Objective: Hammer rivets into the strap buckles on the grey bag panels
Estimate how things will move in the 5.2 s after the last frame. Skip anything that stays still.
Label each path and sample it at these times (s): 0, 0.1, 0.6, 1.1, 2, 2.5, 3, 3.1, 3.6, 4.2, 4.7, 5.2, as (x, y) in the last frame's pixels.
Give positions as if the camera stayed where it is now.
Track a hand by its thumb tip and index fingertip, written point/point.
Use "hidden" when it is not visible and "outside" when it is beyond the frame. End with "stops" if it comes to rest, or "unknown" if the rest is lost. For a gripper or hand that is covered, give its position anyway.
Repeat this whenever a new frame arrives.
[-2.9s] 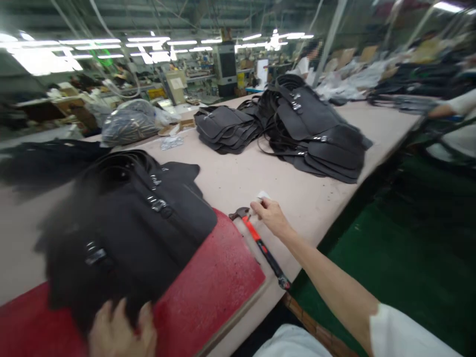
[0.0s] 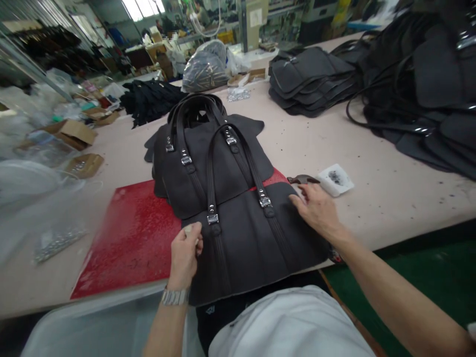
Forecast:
claw hammer with orange and black handle: (311, 198) (311, 198) (314, 209) (321, 210) (237, 193) (235, 186) (222, 218) (232, 223) (252, 210) (254, 209) (252, 210) (251, 211)
small rivet punch with white grip: (189, 231) (195, 230) (199, 219) (201, 219) (204, 219) (208, 222) (208, 222) (210, 224) (208, 220) (207, 216) (205, 213) (197, 225)
left hand: (203, 224)/(202, 227) (196, 219)/(198, 219) (199, 217)/(198, 215) (202, 216)/(201, 215) (211, 222)/(211, 218) (212, 225)/(215, 221) (213, 226)/(215, 221) (213, 225)/(216, 221) (215, 224)/(214, 218) (218, 211)/(213, 223) (206, 200)/(206, 214) (195, 209)/(198, 214)
right hand: (291, 196)/(297, 187) (310, 196)/(319, 188) (313, 206)/(319, 205) (312, 207)/(316, 212) (246, 205)/(260, 215) (239, 215)/(250, 222) (240, 217)/(248, 222) (242, 223)/(252, 227) (253, 222)/(261, 222) (251, 228)/(260, 217) (251, 228)/(259, 217) (248, 222)/(256, 219)

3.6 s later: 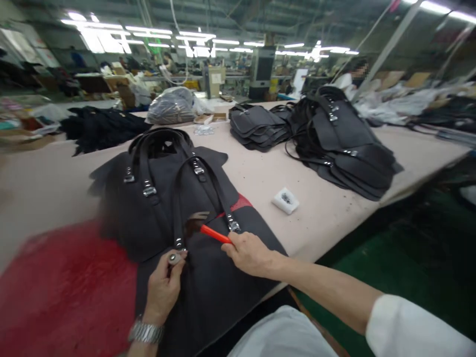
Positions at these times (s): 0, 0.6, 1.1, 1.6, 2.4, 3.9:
claw hammer with orange and black handle: (222, 238) (226, 235) (223, 238) (220, 240) (204, 264) (270, 205)
small rivet punch with white grip: (175, 259) (174, 254) (172, 251) (161, 268) (119, 267) (232, 230)
left hand: (183, 263)/(181, 255) (187, 245)/(180, 262) (173, 235)/(173, 252) (159, 248)/(163, 254) (107, 253)/(132, 252) (238, 234)/(236, 229)
right hand: (224, 251)/(231, 250) (222, 259)/(231, 245) (222, 259)/(229, 246) (219, 253)/(227, 248) (212, 271)/(217, 271) (269, 219)/(274, 230)

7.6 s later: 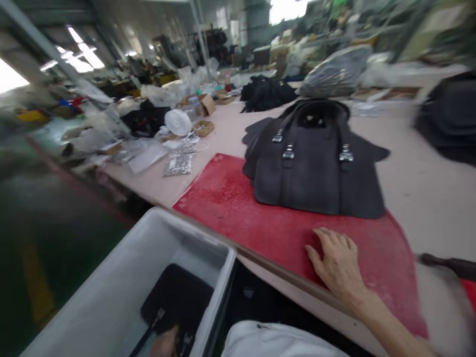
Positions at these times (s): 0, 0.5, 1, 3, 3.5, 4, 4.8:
grey bag panel with buckled strap: (318, 174) (318, 174) (328, 177) (318, 257) stops
small rivet punch with white grip: hidden hidden hidden (204, 178) (265, 225) (312, 270) (323, 272)
right hand: (309, 245)/(311, 232) (327, 238)/(329, 225) (332, 236)/(338, 225) unknown

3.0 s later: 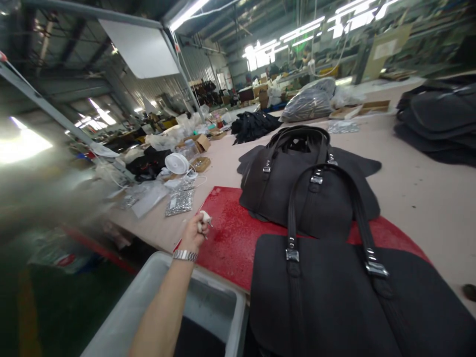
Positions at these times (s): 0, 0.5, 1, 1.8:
small rivet punch with white grip: (205, 218) (271, 267) (333, 326) (348, 327)
left hand: (211, 216)/(211, 221) (268, 247)/(271, 246) (323, 292)/(325, 292) (339, 316)/(339, 315)

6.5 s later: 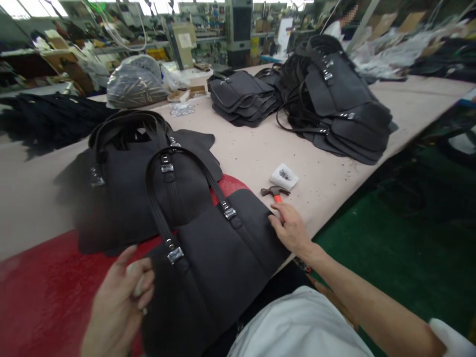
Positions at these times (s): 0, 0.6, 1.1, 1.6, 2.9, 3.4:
claw hammer with orange and black handle: (280, 206) (287, 217) (298, 217) (274, 214) (288, 206) (301, 210)
small rivet punch with white grip: (140, 290) (220, 210) (232, 211) (233, 214) stops
left hand: (162, 254)/(154, 243) (227, 207)/(218, 207) (239, 212)/(234, 208) (241, 215)/(239, 211) (241, 216)/(239, 211) (246, 206)/(243, 206)
right hand: (271, 218)/(270, 208) (283, 217)/(287, 215) (288, 215)/(290, 220) (277, 215)/(283, 219) (285, 208)/(289, 218) (240, 230)/(236, 208)

